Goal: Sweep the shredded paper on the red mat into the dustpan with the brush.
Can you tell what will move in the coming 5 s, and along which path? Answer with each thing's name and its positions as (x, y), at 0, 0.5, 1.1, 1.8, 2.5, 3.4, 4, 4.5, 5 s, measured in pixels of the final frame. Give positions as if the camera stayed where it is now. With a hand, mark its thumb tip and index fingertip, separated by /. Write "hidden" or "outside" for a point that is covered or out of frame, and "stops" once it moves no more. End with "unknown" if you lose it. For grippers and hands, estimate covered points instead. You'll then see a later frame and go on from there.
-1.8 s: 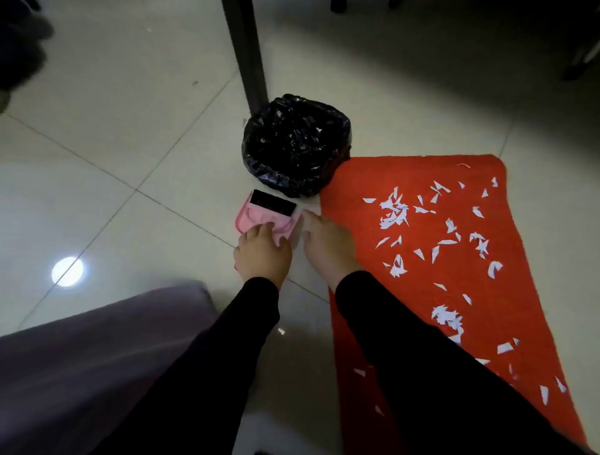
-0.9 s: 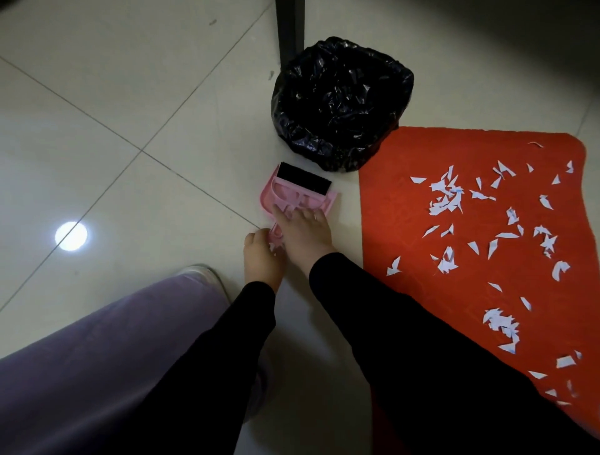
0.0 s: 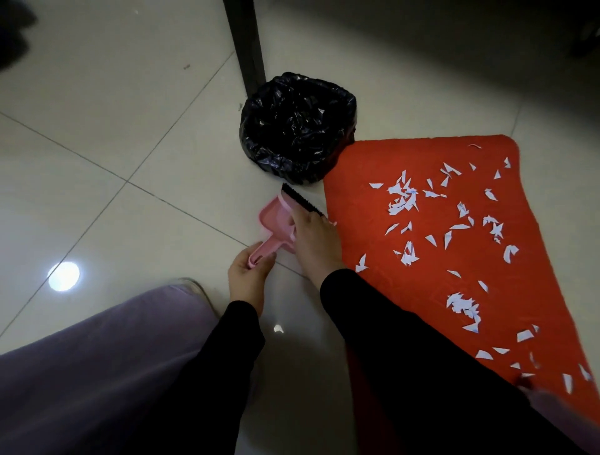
pink dustpan: (279, 223) (325, 229) (343, 224) (350, 238) (356, 239) (367, 242) (374, 245) (381, 253) (384, 272)
pink hand brush with black bristles: (300, 205) (342, 213) (386, 246) (393, 259) (410, 273) (422, 280) (419, 274) (430, 287) (414, 321)
left hand: (272, 257)/(269, 246) (294, 223)/(302, 215) (317, 203)/(323, 203) (331, 213)/(332, 215) (337, 216)/(339, 216) (348, 217)/(350, 219) (357, 222)/(359, 222) (365, 226)/(368, 228) (369, 245)/(369, 245)
right hand: (291, 236)/(292, 213) (348, 230)/(346, 213) (405, 243)/(393, 245) (409, 253)/(411, 269) (428, 266)/(430, 282) (440, 264)/(437, 286) (438, 269)/(436, 282) (448, 274)/(449, 294) (433, 314)/(424, 323)

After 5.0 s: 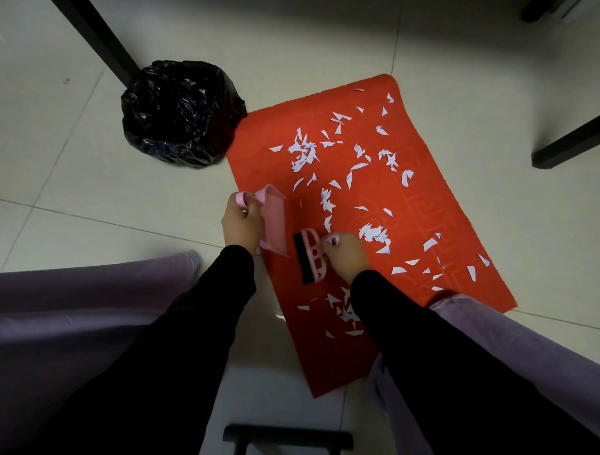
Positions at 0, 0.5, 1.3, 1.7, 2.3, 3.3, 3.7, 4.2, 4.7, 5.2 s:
pink dustpan: (271, 219) (277, 239) (277, 263) (280, 269) (284, 274) (295, 273) (298, 282) (302, 287) (301, 286) (310, 289)
pink hand brush with black bristles: (312, 254) (328, 258) (308, 307) (316, 305) (334, 294) (340, 284) (332, 322) (346, 314) (351, 312) (361, 308)
left hand: (247, 197)/(252, 199) (252, 213)/(258, 218) (255, 240)/(258, 241) (258, 245)/(265, 249) (262, 248)/(267, 254) (272, 246)/(274, 249) (277, 257)/(278, 260) (284, 266)/(284, 266) (280, 263)/(281, 265) (287, 267)/(288, 268)
right hand: (326, 244)/(320, 253) (339, 246)/(333, 254) (321, 293)/(320, 303) (330, 291)/(331, 302) (344, 279)/(339, 286) (355, 276)/(348, 278) (348, 307)/(342, 313) (357, 301)/(351, 306) (360, 298)/(355, 302) (373, 299)/(368, 298)

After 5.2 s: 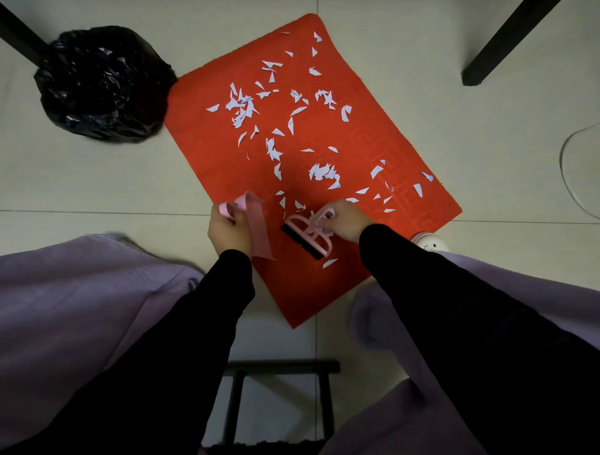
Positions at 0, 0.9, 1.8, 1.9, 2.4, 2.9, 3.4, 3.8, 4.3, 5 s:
pink dustpan: (256, 224) (262, 224) (261, 218) (262, 219) (263, 219) (263, 218) (264, 214) (257, 214) (257, 210) (250, 208)
pink hand brush with black bristles: (308, 235) (329, 219) (325, 203) (319, 225) (324, 221) (327, 221) (329, 195) (298, 219) (294, 207) (293, 199)
left hand: (228, 206)/(231, 209) (234, 205)/(238, 209) (228, 200)/(234, 203) (229, 199)/(234, 204) (230, 201)/(235, 206) (231, 199)/(237, 205) (232, 196)/(237, 201) (226, 195)/(233, 199) (225, 192)/(233, 197) (220, 194)/(227, 194)
right hand: (316, 223)/(314, 225) (339, 208)/(333, 210) (334, 193)/(328, 196) (327, 210)/(322, 212) (326, 210)/(324, 213) (332, 209)/(327, 211) (333, 190)/(331, 194) (297, 204)/(304, 211) (296, 190)/(301, 201) (295, 180)/(303, 194)

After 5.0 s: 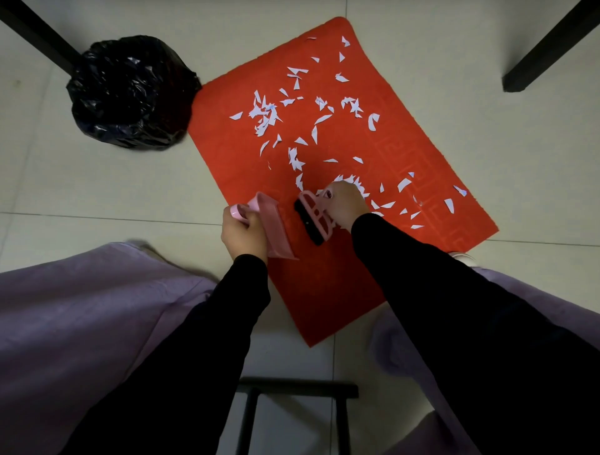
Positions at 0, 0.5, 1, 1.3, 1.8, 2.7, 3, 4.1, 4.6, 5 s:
pink dustpan: (271, 225) (282, 223) (294, 222) (299, 222) (321, 219) (385, 208) (387, 204) (385, 205) (388, 206) (391, 204)
pink hand brush with black bristles: (315, 216) (331, 216) (345, 212) (355, 205) (377, 208) (454, 217) (439, 214) (445, 211) (451, 215) (454, 215)
pile of white paper scraps: (350, 183) (350, 183) (347, 185) (333, 195) (340, 193) (380, 208) stops
left hand: (241, 210)/(247, 210) (251, 205)/(256, 208) (261, 202)/(265, 207) (267, 201)/(271, 205) (290, 195)/(294, 200) (359, 183)/(365, 193) (362, 178)/(367, 186) (358, 178)/(363, 186) (363, 181)/(368, 189) (365, 177)/(371, 186)
right hand: (318, 195)/(326, 211) (337, 199)/(341, 215) (355, 199)/(357, 209) (368, 193)/(370, 208) (394, 198)/(384, 206) (466, 195)/(459, 220) (446, 195)/(445, 221) (452, 192)/(449, 219) (461, 192)/(452, 223) (473, 197)/(469, 223)

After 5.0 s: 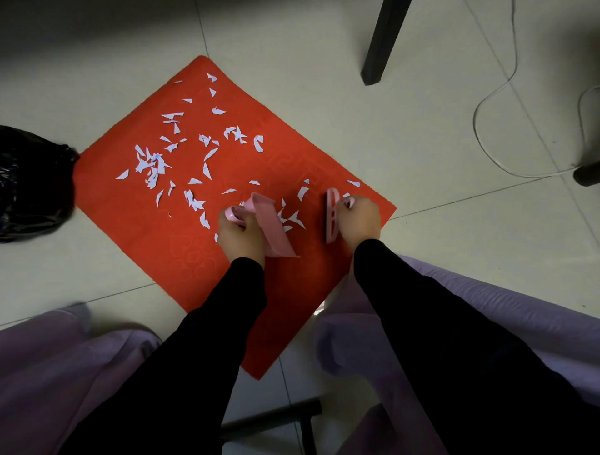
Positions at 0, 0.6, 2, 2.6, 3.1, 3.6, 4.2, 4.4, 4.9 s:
pink dustpan: (269, 225) (273, 225) (295, 199) (292, 193) (280, 196) (277, 196) (262, 196) (259, 197) (256, 199)
pink hand brush with black bristles: (332, 215) (329, 223) (354, 202) (357, 188) (341, 183) (329, 184) (329, 186) (330, 177) (323, 182)
left hand: (235, 208)/(244, 215) (241, 207)/(249, 212) (263, 179)/(271, 186) (260, 174)/(268, 179) (246, 179)/(254, 185) (244, 179)/(251, 183) (230, 183)/(236, 184) (221, 181)/(232, 186) (219, 184)/(228, 187)
right hand: (343, 193)/(345, 219) (343, 204)/(344, 223) (357, 182)/(357, 202) (358, 169)/(364, 192) (341, 170)/(349, 192) (330, 175)/(331, 195) (335, 162)/(336, 188) (332, 159)/(334, 182) (325, 167)/(328, 185)

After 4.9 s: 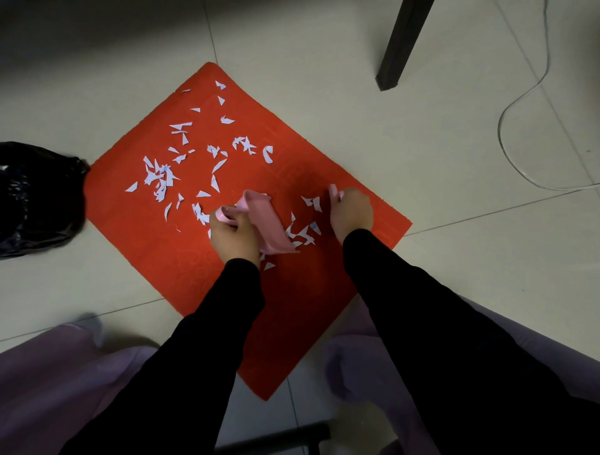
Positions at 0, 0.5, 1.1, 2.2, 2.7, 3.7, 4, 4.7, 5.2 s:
pink dustpan: (263, 221) (252, 227) (249, 232) (218, 238) (211, 237) (200, 241) (199, 244) (190, 244) (186, 245)
pink hand brush with black bristles: (335, 202) (329, 210) (339, 203) (294, 222) (271, 216) (265, 224) (274, 226) (265, 234) (249, 266)
pile of white paper scraps: (302, 234) (287, 234) (278, 236) (256, 234) (250, 233) (241, 236) (242, 236) (232, 241) (236, 235)
left hand: (225, 208)/(235, 210) (212, 214)/(221, 218) (212, 220)/(222, 221) (177, 228)/(187, 227) (168, 227)/(179, 227) (158, 231)/(170, 233) (163, 236)/(169, 234) (148, 237)/(160, 234) (144, 236)/(157, 235)
right hand: (337, 185)/(340, 206) (331, 191)/(331, 216) (343, 193)/(340, 214) (297, 199)/(293, 222) (273, 211)/(273, 229) (268, 215)/(266, 235) (275, 219)/(280, 229) (274, 212)/(272, 236) (254, 244)/(256, 247)

